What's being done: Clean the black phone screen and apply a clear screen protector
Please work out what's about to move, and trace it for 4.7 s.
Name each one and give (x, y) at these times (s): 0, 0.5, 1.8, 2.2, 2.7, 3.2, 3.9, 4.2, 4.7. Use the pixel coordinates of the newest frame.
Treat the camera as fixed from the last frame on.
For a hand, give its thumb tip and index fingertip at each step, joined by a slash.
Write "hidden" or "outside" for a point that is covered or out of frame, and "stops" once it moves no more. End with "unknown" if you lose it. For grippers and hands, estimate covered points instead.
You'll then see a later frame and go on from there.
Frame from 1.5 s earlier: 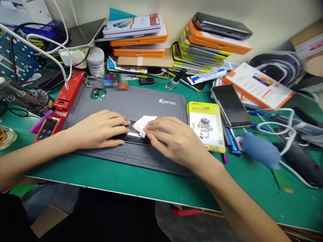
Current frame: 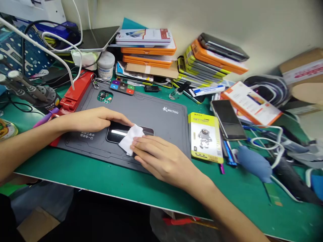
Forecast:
white cleaning wipe: (131, 139) (148, 144) (133, 136) (155, 133) (171, 123) stops
left hand: (107, 124)/(133, 127) (109, 124)/(133, 127) (115, 113)/(120, 116) (115, 112)/(121, 116) (119, 119)/(119, 119) (121, 123)/(124, 124) (117, 112)/(123, 114) (111, 113)/(112, 120) (110, 113)/(111, 121)
right hand: (138, 155)/(132, 150) (153, 153)/(151, 156) (142, 154)/(134, 147) (156, 139)/(155, 143) (181, 125)/(168, 118) (153, 144)/(152, 127) (155, 145)/(151, 135) (155, 145)/(150, 136) (154, 146)/(148, 138)

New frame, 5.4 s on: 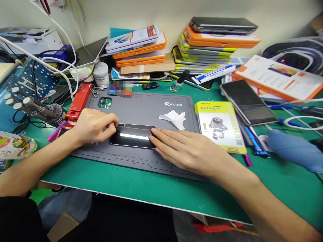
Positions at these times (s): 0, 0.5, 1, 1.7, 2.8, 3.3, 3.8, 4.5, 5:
left hand: (111, 121)/(114, 127) (113, 122)/(115, 127) (113, 122)/(115, 127) (126, 147)/(126, 136) (126, 147)/(128, 134) (125, 146)/(130, 131) (126, 146)/(133, 127) (126, 144)/(134, 125) (127, 144)/(130, 130)
right hand: (159, 146)/(152, 139) (160, 147)/(152, 140) (161, 146)/(151, 140) (160, 146)/(152, 139) (159, 145)/(151, 139) (159, 146)/(151, 140) (159, 147)/(152, 140) (159, 146)/(152, 138) (155, 147)/(152, 125)

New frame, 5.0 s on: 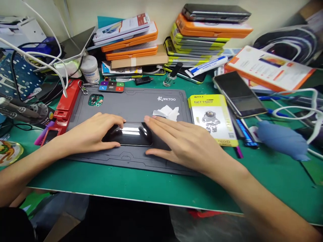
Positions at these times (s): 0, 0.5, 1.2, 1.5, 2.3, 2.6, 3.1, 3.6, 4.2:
left hand: (119, 143)/(122, 129) (119, 143)/(120, 129) (109, 144)/(124, 121) (107, 144)/(124, 121) (110, 121)/(114, 116) (110, 124)/(115, 119) (112, 122)/(115, 120) (112, 119)/(113, 120) (108, 145)/(112, 123)

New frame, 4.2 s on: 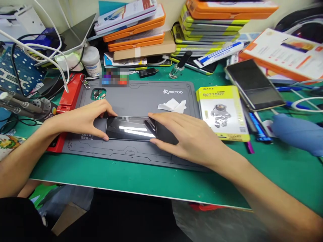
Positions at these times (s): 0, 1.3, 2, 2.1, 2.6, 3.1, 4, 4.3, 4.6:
right hand: (153, 136)/(148, 116) (152, 136)/(150, 117) (152, 136)/(149, 117) (152, 136)/(148, 119) (152, 137)/(150, 124) (152, 138)/(148, 123) (152, 137)/(148, 124) stops

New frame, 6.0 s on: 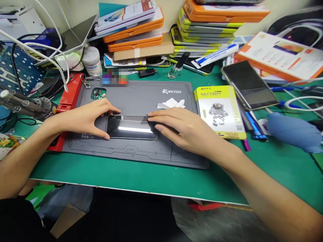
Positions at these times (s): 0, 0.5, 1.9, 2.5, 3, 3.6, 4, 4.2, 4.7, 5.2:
white cleaning wipe: (172, 104) (172, 104) (172, 104) (159, 108) (144, 115) (117, 114) (126, 115) (123, 118) (118, 121) (118, 120)
clear screen protector: (132, 126) (131, 127) (123, 131) stops
right hand: (157, 126)/(147, 122) (155, 130)/(144, 124) (140, 148)/(130, 128) (168, 118)/(157, 108) (154, 113)/(145, 115) (129, 123)/(115, 121) (138, 128)/(123, 123) (138, 126)/(124, 124) (130, 133)/(119, 126) (130, 129)/(122, 126)

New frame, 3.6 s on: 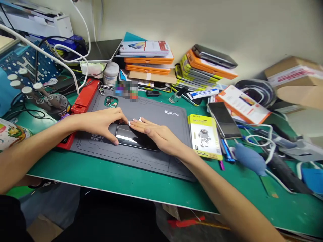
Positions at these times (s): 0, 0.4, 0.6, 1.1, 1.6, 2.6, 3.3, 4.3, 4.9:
white cleaning wipe: (134, 122) (140, 124) (137, 126) (133, 128) (134, 127) (141, 130) (123, 141) (151, 137) (151, 138)
right hand: (143, 131)/(127, 127) (147, 137)/(134, 130) (148, 135)/(134, 132) (140, 140)/(130, 132) (142, 137)/(132, 133) (144, 135)/(138, 134) (127, 162)/(121, 146) (155, 155)/(149, 139) (153, 158)/(148, 142)

